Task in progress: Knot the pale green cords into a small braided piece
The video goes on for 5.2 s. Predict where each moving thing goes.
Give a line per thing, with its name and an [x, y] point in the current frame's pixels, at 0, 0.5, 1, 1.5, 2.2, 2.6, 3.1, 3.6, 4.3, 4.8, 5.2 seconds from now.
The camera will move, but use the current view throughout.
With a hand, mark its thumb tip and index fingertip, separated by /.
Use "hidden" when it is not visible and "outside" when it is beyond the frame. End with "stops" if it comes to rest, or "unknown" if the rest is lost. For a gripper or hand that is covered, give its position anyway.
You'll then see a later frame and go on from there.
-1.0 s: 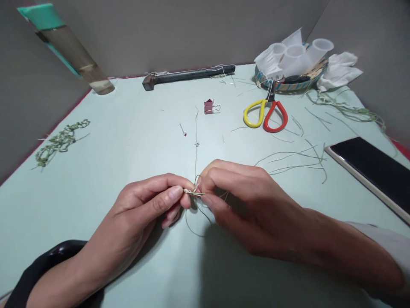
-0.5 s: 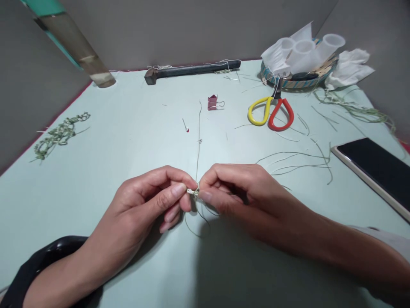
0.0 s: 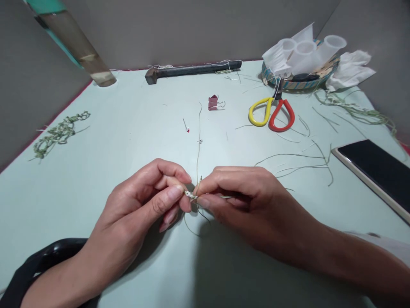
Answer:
pale green braided cord piece: [191, 196] [194, 199] [190, 193] [194, 199] [198, 203] [195, 198] [195, 198] [192, 193] [195, 195] [195, 202] [192, 201]
left hand: [186, 185]/[189, 185] [195, 193]/[192, 202] [198, 193]/[194, 201] [198, 198]/[195, 210] [196, 197]/[201, 209] [199, 190]/[204, 201] [191, 189]/[195, 196] [189, 186]/[190, 188] [195, 193]/[194, 192] [195, 193]/[192, 189] [194, 192]/[191, 189]
right hand: [205, 198]/[196, 213] [204, 183]/[197, 171] [197, 194]/[199, 204] [205, 188]/[206, 203] [202, 183]/[202, 195] [195, 202]/[191, 169] [209, 198]/[198, 173] [200, 206]/[212, 212] [200, 203]/[207, 206] [198, 218]/[218, 220] [189, 214]/[203, 218]

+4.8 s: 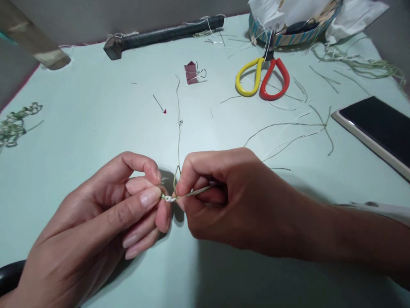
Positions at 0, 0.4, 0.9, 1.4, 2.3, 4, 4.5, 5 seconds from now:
pale green braided cord piece: [168, 198] [166, 197] [170, 199] [165, 203] [160, 206] [156, 212] [153, 228] [153, 217]
left hand: [167, 187]/[163, 183] [165, 186]/[162, 182] [157, 190]/[163, 180] [167, 184]/[162, 187] [165, 171]/[166, 180] unknown
right hand: [177, 216]/[197, 216] [167, 212]/[179, 216] [185, 203]/[184, 212] [183, 206]/[187, 220] [178, 207]/[190, 222] [163, 193]/[198, 234] unknown

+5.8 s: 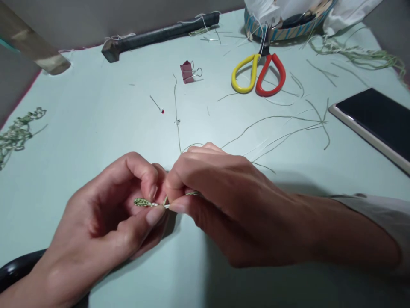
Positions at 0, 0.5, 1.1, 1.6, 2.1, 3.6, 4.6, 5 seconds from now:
pale green braided cord piece: [155, 204] [160, 194] [164, 190] [164, 189] [162, 197] [164, 183] [149, 187] [155, 187]
left hand: [170, 208]/[147, 202] [157, 189]/[156, 184] [151, 189]/[153, 186] [155, 184]/[159, 180] [167, 200]/[166, 196] [151, 186]/[158, 186] [142, 177]/[153, 193] [141, 189]/[150, 190]
right hand: [186, 194]/[177, 215] [172, 201]/[191, 208] [185, 207]/[187, 204] [181, 197]/[185, 210] [184, 197]/[191, 212] [184, 186]/[202, 213] [171, 205]/[168, 206] [173, 192]/[174, 205]

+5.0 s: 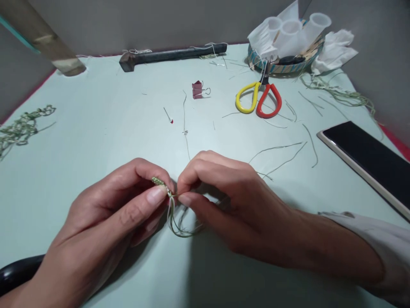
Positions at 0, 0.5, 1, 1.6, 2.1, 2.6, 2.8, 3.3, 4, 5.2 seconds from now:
pale green braided cord piece: [168, 192] [175, 195] [187, 211] [183, 188] [180, 188] [178, 192] [175, 189] [173, 187] [172, 188] [161, 117]
left hand: [155, 192]/[161, 194] [165, 191]/[171, 198] unknown
right hand: [185, 197]/[186, 209] [186, 198]/[185, 199] [176, 200]/[189, 204] [174, 191]/[195, 178] [183, 176]/[196, 172] [189, 176]/[197, 160] [178, 190]/[189, 178] [177, 197]/[189, 203] [180, 197]/[190, 202] [160, 103]/[157, 112]

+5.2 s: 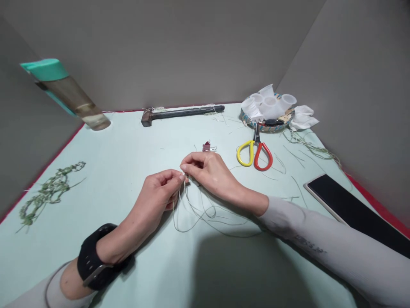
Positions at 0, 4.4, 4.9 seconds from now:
right hand: [184, 167]/[181, 173] [224, 256]/[206, 241] [221, 254]/[202, 236]

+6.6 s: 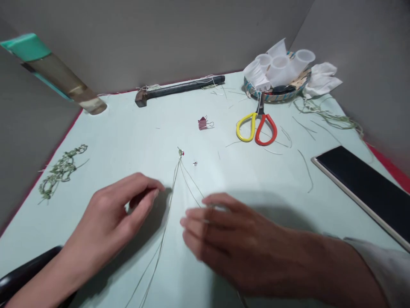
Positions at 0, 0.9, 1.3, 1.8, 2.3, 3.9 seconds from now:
left hand: [158, 192]/[163, 198] [178, 169]/[178, 170] [175, 167]/[176, 172] [169, 164]/[170, 166] [173, 173]/[173, 175] [154, 210]/[175, 200]
right hand: [203, 244]/[189, 239] [206, 211]/[185, 202] [205, 209]/[185, 203] [202, 208]/[185, 204] [197, 212]/[185, 195] [211, 242]/[191, 235]

